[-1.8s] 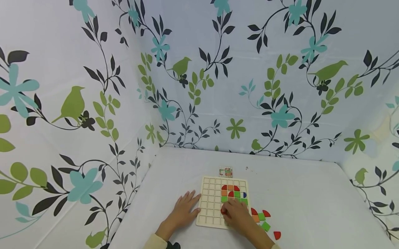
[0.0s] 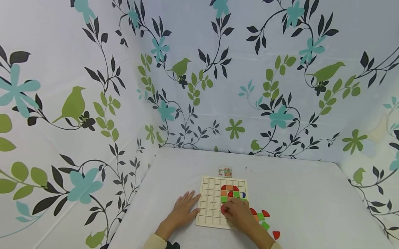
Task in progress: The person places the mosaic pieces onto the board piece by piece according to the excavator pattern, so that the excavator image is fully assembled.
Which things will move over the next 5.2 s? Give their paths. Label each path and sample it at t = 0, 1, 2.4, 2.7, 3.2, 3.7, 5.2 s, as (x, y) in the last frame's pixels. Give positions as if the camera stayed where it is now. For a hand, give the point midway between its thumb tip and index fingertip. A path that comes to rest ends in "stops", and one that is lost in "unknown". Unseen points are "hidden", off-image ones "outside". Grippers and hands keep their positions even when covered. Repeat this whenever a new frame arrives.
green square mosaic piece: (261, 216) (261, 216) (256, 192) (239, 185) (217, 188) (217, 190) (217, 192)
right hand: (220, 212) (258, 211) (250, 192) (234, 186) (212, 192) stops

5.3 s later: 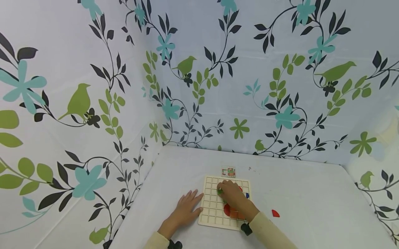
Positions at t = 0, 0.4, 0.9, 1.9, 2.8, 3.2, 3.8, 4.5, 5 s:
green square mosaic piece: (269, 227) (269, 227) (269, 227) (269, 209) (254, 183) (227, 183) (214, 189) stops
right hand: (215, 194) (227, 194) unknown

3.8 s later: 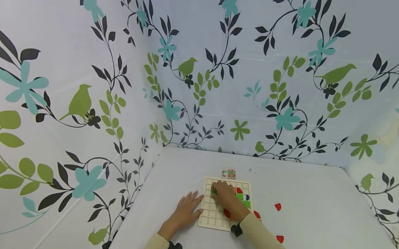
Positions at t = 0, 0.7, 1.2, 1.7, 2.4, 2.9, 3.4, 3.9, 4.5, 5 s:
red quarter-circle mosaic piece: (278, 207) (278, 207) (278, 207) (280, 205) (276, 202) (271, 202) (266, 194) (249, 182) (212, 190) (209, 192)
right hand: (208, 194) (208, 193) (225, 190) (274, 205) (269, 201) (265, 200) (261, 194) (245, 182) (207, 189) (203, 193)

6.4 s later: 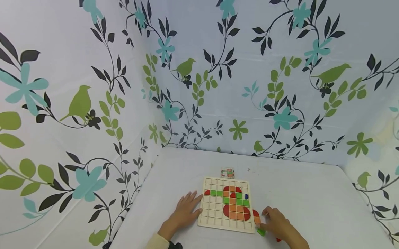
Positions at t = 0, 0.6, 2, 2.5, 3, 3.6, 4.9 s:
orange square mosaic piece: (257, 220) (257, 217) (264, 205) (258, 189) (232, 185) (205, 198) (206, 198)
right hand: (254, 219) (253, 216) (260, 204) (255, 189) (228, 184) (201, 199) (202, 197)

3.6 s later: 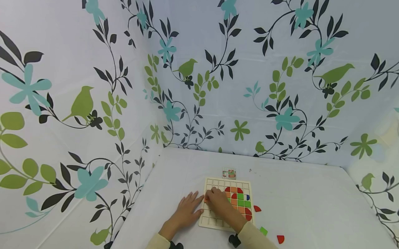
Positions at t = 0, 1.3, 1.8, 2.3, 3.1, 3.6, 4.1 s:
green square mosaic piece: (264, 231) (264, 231) hidden hidden (271, 209) (260, 193) (227, 194)
right hand: (202, 199) (203, 198) (213, 200) unknown

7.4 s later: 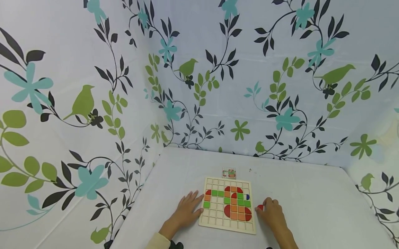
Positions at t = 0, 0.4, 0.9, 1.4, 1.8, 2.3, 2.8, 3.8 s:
red quarter-circle mosaic piece: (261, 207) (261, 204) (259, 197) (251, 189) (214, 202) (206, 212) stops
right hand: (257, 206) (257, 204) (255, 198) (246, 191) (210, 205) (201, 214) (201, 213) (204, 211)

